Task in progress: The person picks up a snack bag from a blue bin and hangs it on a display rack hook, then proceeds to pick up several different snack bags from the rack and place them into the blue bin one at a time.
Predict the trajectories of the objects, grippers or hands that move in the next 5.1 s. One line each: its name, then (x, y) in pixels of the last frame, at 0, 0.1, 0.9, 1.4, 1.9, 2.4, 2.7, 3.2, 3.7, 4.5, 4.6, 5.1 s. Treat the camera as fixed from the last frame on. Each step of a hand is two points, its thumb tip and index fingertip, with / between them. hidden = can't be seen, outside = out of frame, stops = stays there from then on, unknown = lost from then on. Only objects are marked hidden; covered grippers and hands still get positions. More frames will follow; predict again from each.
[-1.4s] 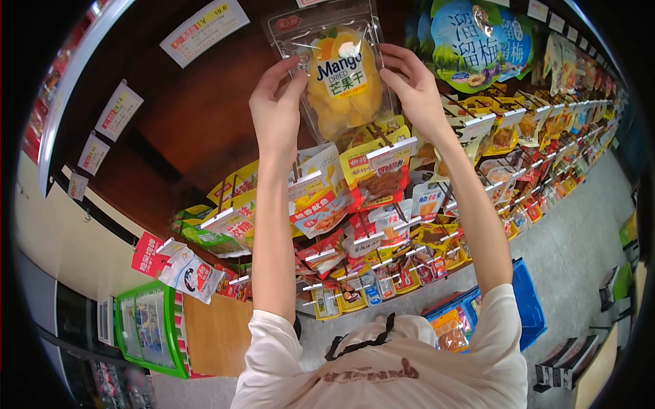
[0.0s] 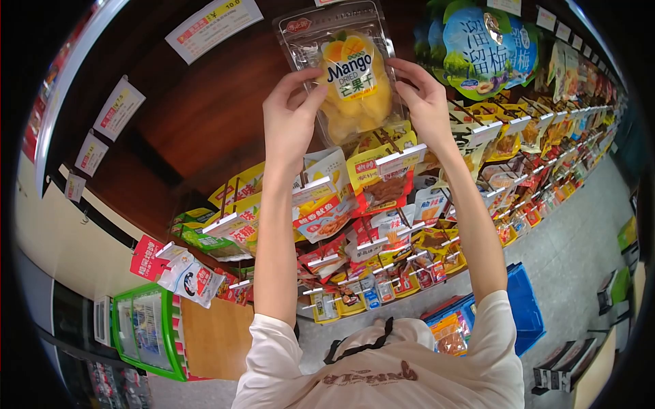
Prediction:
clear bag of dried mango: (344, 74) (347, 75) (355, 73) (358, 81) (369, 87) (382, 129) (396, 174) (339, 370) outside (488, 357) (487, 349) (486, 337)
left hand: (324, 88)/(321, 74) (323, 88)/(320, 75) (321, 84)/(321, 73) (316, 92)/(318, 76) (322, 89)/(323, 70) (342, 143)/(340, 119) (365, 232)/(345, 180) outside/(289, 389) outside (480, 365)/(480, 346) (483, 353)/(482, 335) (484, 337)/(481, 324)
right hand: (400, 85)/(390, 63) (403, 84)/(394, 62) (412, 86)/(408, 65) (420, 87)/(419, 68) (437, 84)/(434, 64) (452, 142)/(452, 121) (469, 197)/(473, 176) (389, 393)/(394, 380) outside (481, 364)/(479, 364) (482, 355)/(480, 357) (488, 340)/(486, 344)

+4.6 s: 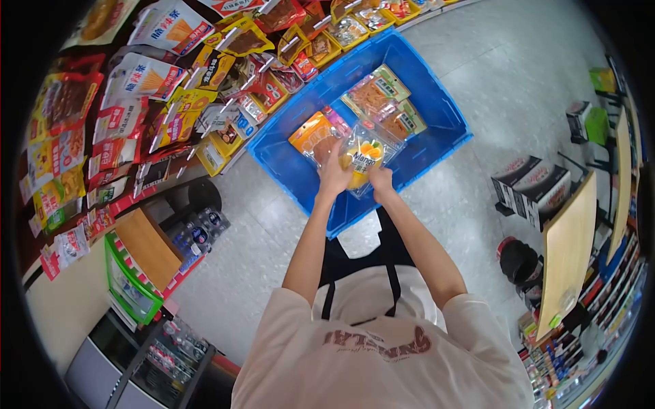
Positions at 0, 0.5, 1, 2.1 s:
clear bag of dried mango: (365, 158) (382, 136) (386, 137) (368, 128)
orange snack bag: (318, 141) (318, 141) (318, 141) (344, 151)
left hand: (352, 167)/(341, 140) (374, 137)/(365, 120) (341, 144)/(331, 136) (341, 164)/(337, 168)
right hand: (365, 166)/(372, 167) (391, 140)/(393, 146) (392, 143)/(390, 146) (359, 153)/(359, 152)

